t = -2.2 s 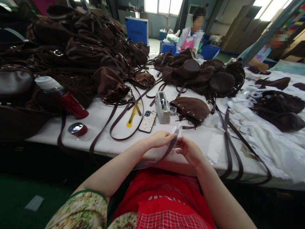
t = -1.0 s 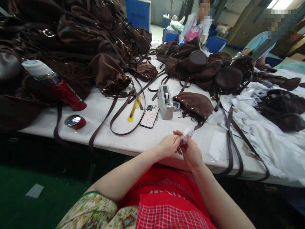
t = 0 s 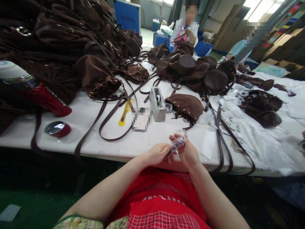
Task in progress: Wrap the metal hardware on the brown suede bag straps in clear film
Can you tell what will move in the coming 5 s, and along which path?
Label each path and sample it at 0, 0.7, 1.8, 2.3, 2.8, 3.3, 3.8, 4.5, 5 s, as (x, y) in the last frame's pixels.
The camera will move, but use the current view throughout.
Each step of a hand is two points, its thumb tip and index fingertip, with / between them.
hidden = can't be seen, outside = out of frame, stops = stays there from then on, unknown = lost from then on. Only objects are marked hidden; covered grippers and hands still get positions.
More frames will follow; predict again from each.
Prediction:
brown bag strap: (175, 146) (178, 145) (173, 147) (178, 142) (177, 142) (166, 147) (152, 154) (143, 168) (155, 166)
clear film sleeve: (179, 142) (179, 140) (179, 140) (183, 136) (180, 138) (180, 138) (170, 140) (164, 163) (180, 190)
left hand: (174, 144)/(175, 156) (178, 141)/(176, 155) (173, 143)/(172, 158) (176, 140)/(177, 152) (175, 144)/(175, 155) (151, 156)/(154, 148) (148, 161)/(150, 172) (114, 178)/(125, 182) (147, 169)/(149, 169)
right hand: (185, 134)/(176, 136) (180, 138)/(171, 138) (175, 138)/(169, 140) (181, 132)/(180, 134) (181, 132)/(177, 133) (188, 129)/(187, 130) (181, 145)/(181, 137) (177, 160)/(180, 164) (157, 171)/(149, 163)

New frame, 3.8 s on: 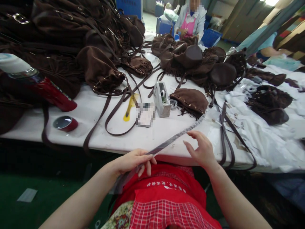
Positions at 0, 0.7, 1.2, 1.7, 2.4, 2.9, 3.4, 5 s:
brown bag strap: (157, 150) (149, 163) (161, 161) (176, 176) (196, 194) (191, 179) (187, 173) hidden
clear film sleeve: (175, 137) (169, 159) (185, 184) (185, 179) (211, 203) (207, 190) (202, 185) hidden
left hand: (154, 157)/(155, 166) (123, 172)/(133, 175) (153, 164)/(155, 164) (143, 162)/(148, 162) (173, 154)/(183, 148) (180, 133)/(177, 137) (173, 125)/(171, 122) (175, 126)/(176, 125)
right hand: (185, 142)/(186, 134) (182, 157)/(184, 160) (163, 167)/(155, 158) (208, 172)/(204, 171) (180, 132)/(178, 133) (189, 125)/(185, 121) (187, 124)/(186, 119) (172, 128)/(173, 132)

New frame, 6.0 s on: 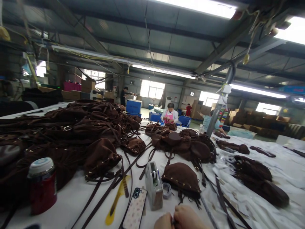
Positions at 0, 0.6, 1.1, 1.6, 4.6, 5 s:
brown bag strap: hidden outside outside outside (168, 226) (167, 224)
clear film sleeve: hidden (208, 210) (191, 225) outside (169, 224) (201, 212)
left hand: (170, 228)/(171, 222) (178, 228)/(178, 228) unknown
right hand: (178, 227)/(176, 227) outside/(182, 226) unknown

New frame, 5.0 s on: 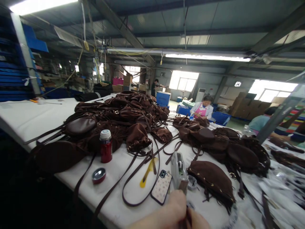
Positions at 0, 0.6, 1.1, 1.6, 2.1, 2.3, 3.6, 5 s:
brown bag strap: (189, 209) (191, 213) (189, 219) (192, 222) (191, 224) (193, 220) (200, 226) (201, 223)
clear film sleeve: (233, 218) (192, 209) (190, 222) (194, 217) (191, 228) (194, 217) outside (202, 213)
left hand: (185, 211)/(184, 207) (187, 207)/(181, 206) (188, 209)/(187, 212) (187, 212)/(184, 211) (193, 215)/(189, 215) (191, 213)/(186, 209) (192, 219)/(193, 215) outside

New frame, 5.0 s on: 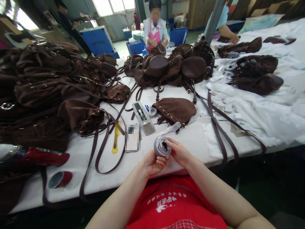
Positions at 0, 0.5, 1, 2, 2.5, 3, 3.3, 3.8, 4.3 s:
brown bag strap: (163, 147) (161, 148) (153, 150) (157, 157) (155, 161) (141, 173) (142, 172) (131, 179) (127, 197)
clear film sleeve: (162, 141) (162, 142) (158, 152) (154, 151) (152, 155) (148, 163) (149, 164) (138, 169) (133, 192)
left hand: (165, 151)/(168, 153) (161, 151)/(162, 151) (149, 151)/(148, 149) (160, 161)/(163, 161) (148, 164)/(153, 163) (134, 186)/(132, 175) (130, 183)/(132, 174) (122, 188)/(127, 174) (107, 227)/outside
right hand: (166, 142)/(162, 139) (169, 135)/(165, 138) (171, 135)/(168, 134) (160, 156)/(156, 150) (157, 157)/(155, 156) (153, 152)/(150, 154) (154, 154)/(152, 154) (161, 157)/(161, 159) (148, 181)/(154, 178)

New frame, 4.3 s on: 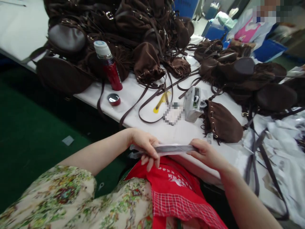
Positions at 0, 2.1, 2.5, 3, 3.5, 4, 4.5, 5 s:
brown bag strap: (169, 149) (107, 175) (92, 164) (115, 162) (131, 169) (157, 164) (171, 162) (173, 162)
clear film sleeve: (176, 149) (112, 179) (99, 168) (122, 164) (139, 166) (166, 168) (180, 168) (182, 167)
left hand: (161, 155)/(159, 164) (82, 141)/(88, 140) (38, 136)/(48, 137) unknown

